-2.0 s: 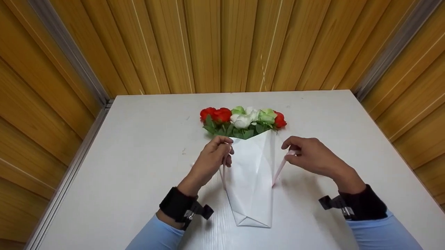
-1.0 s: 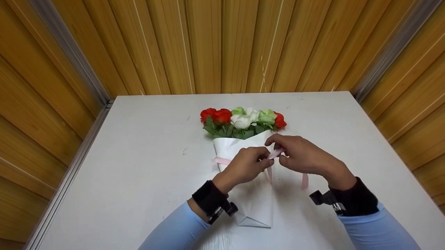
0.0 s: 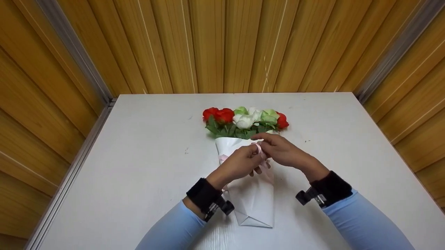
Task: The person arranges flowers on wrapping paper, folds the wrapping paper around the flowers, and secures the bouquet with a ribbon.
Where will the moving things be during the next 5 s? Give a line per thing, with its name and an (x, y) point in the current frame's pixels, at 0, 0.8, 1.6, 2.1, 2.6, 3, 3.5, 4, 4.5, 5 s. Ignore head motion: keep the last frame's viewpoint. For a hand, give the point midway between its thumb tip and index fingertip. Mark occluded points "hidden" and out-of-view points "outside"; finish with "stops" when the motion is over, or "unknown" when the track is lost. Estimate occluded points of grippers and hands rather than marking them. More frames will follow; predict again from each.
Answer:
pink ribbon: (262, 154) (257, 158) (256, 164) (253, 158) (251, 169) (257, 170) (254, 175) (250, 179) (251, 182) (251, 183)
left hand: (270, 161) (262, 161) (259, 165) (250, 167) (251, 165) (255, 168) (250, 177) (221, 179) (201, 186) (189, 188)
right hand: (258, 143) (258, 162) (255, 163) (261, 159) (263, 181) (264, 175) (266, 174) (286, 182) (305, 189) (318, 189)

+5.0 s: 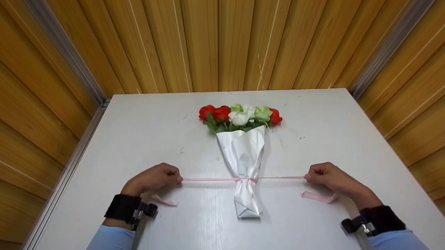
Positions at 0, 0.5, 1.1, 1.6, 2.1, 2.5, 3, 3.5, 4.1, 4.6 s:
left hand: (183, 186) (178, 187) (178, 180) (222, 182) (219, 185) (216, 183) (227, 175) (223, 177) (218, 177) (238, 173)
right hand: (313, 183) (319, 182) (315, 172) (289, 177) (297, 183) (297, 182) (298, 177) (297, 176) (300, 175) (306, 168)

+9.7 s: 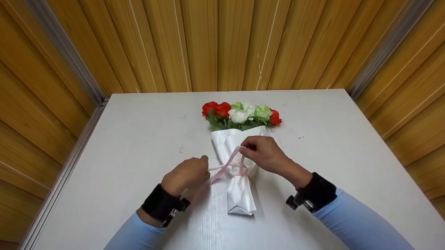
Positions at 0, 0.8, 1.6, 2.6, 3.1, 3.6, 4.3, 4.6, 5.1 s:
left hand: (209, 173) (249, 189) (261, 195) (239, 162) (239, 164) (237, 164) (241, 165) (241, 166) (244, 169)
right hand: (244, 154) (239, 153) (237, 155) (254, 171) (259, 190) (268, 177) (247, 172) (249, 173) (251, 169)

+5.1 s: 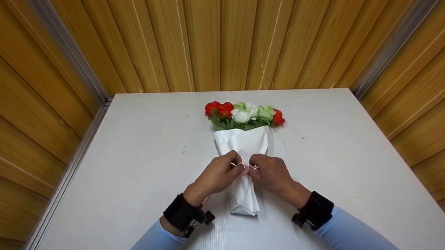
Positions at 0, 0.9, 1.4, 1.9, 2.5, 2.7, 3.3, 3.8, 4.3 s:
left hand: (247, 169) (256, 194) (246, 172) (248, 169) (248, 170) (246, 171) (239, 171) (240, 171) unknown
right hand: (254, 170) (254, 168) (255, 168) (257, 168) (256, 170) (255, 171) (259, 174) (267, 181) unknown

